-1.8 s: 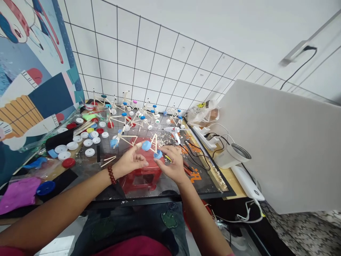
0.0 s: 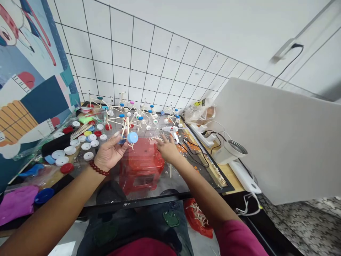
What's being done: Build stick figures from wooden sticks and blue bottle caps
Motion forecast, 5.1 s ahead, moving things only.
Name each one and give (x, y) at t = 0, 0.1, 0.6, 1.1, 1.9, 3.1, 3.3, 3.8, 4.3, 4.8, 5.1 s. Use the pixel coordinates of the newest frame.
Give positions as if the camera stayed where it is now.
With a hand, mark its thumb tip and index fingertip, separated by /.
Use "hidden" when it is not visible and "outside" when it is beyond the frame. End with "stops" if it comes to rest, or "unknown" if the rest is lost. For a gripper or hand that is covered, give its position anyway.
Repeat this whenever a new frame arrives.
triangular wooden stick frame with two light blue bottle cap wheels: (127, 132) (127, 133) (129, 135) (137, 138) (141, 152) (143, 151) (143, 153) (144, 154) (145, 154) (146, 150) (147, 152)
left hand: (122, 137)/(122, 131) (123, 138)/(122, 132) (125, 138)/(124, 131) (135, 146)/(134, 139) (141, 149)/(142, 149) (140, 148)/(139, 147) (141, 149)/(140, 146) (141, 149)/(140, 150) (141, 150)/(140, 151) (144, 152)/(144, 151) (147, 156)/(148, 156)
right hand: (157, 152)/(150, 148) (156, 153)/(148, 147) (151, 157)/(144, 151) (162, 137)/(160, 138) (148, 157)/(147, 148) (148, 152)/(149, 144) (148, 152)/(149, 146) (149, 153)/(150, 152) stops

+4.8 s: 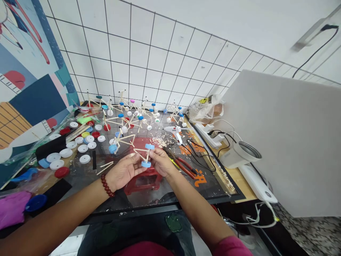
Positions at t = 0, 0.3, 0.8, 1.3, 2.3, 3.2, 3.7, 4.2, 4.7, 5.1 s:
triangular wooden stick frame with two light blue bottle cap wheels: (144, 154) (146, 155) (146, 155) (151, 164) (142, 168) (140, 164) stops
left hand: (142, 155)/(143, 154) (145, 160)/(147, 160) (147, 163)/(147, 160) (147, 165)/(144, 156) (143, 157)/(143, 154) (142, 158)/(140, 150) (141, 159)/(138, 152) (139, 155)/(138, 151) (143, 157)/(142, 160) (145, 160)/(140, 162)
right hand: (149, 153)/(148, 156) (148, 154)/(148, 155) (150, 155)/(150, 155) (161, 146)/(152, 147) (146, 158)/(145, 156) (144, 162)/(145, 161) (145, 162)/(145, 162) (145, 160)/(146, 161) (145, 160)/(147, 161) (143, 163)/(145, 162)

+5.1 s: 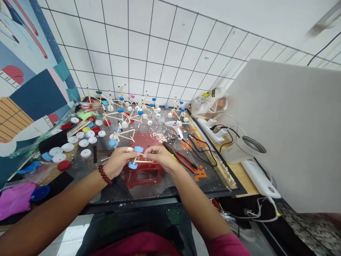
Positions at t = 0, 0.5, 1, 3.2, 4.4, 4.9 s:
triangular wooden stick frame with two light blue bottle cap wheels: (140, 159) (140, 158) (141, 156) (142, 147) (141, 146) (138, 150)
left hand: (143, 154)/(139, 156) (142, 153)/(140, 155) (141, 151)/(142, 153) (143, 152)/(140, 153) (139, 145)/(139, 146) (138, 146)/(137, 147)
right hand: (141, 157)/(144, 156) (143, 154)/(145, 155) (144, 154)/(146, 154) (149, 168)/(143, 169) (146, 142)/(147, 145) (144, 145)/(145, 147)

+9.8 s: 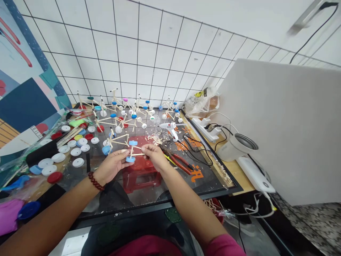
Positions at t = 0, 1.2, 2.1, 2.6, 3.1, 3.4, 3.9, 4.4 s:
triangular wooden stick frame with two light blue bottle cap wheels: (135, 151) (130, 146) (131, 148) (133, 149) (139, 147) (139, 147) (135, 149) (134, 150)
left hand: (131, 152)/(132, 151) (130, 151)/(128, 152) (132, 153)/(130, 155) (133, 154)/(130, 156) (130, 153)/(128, 156) (128, 150)/(126, 156) (133, 153)/(132, 156) (133, 155)/(131, 156)
right hand: (140, 149)/(143, 151) (129, 162)/(131, 152) (128, 165)/(130, 154) (134, 153)/(132, 153) (140, 146)/(139, 153) (141, 146)/(140, 152) (136, 150)/(134, 154) (137, 149)/(136, 154)

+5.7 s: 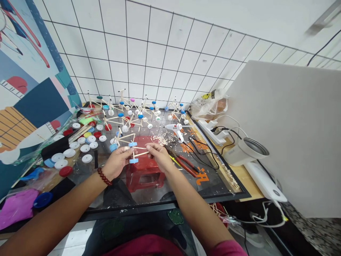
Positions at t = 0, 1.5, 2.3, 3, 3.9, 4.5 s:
triangular wooden stick frame with two light blue bottle cap wheels: (137, 152) (138, 149) (140, 149) (137, 151) (135, 154) (145, 149)
left hand: (137, 149)/(136, 152) (138, 151)/(138, 153) (140, 153)/(139, 155) (140, 155)/(137, 156) (135, 148)/(133, 150) (135, 146)/(135, 150)
right hand: (146, 147)/(145, 147) (146, 150)/(148, 150) (146, 149)/(148, 149) (144, 150)/(147, 147) (141, 153)/(141, 151) (153, 143)/(153, 144)

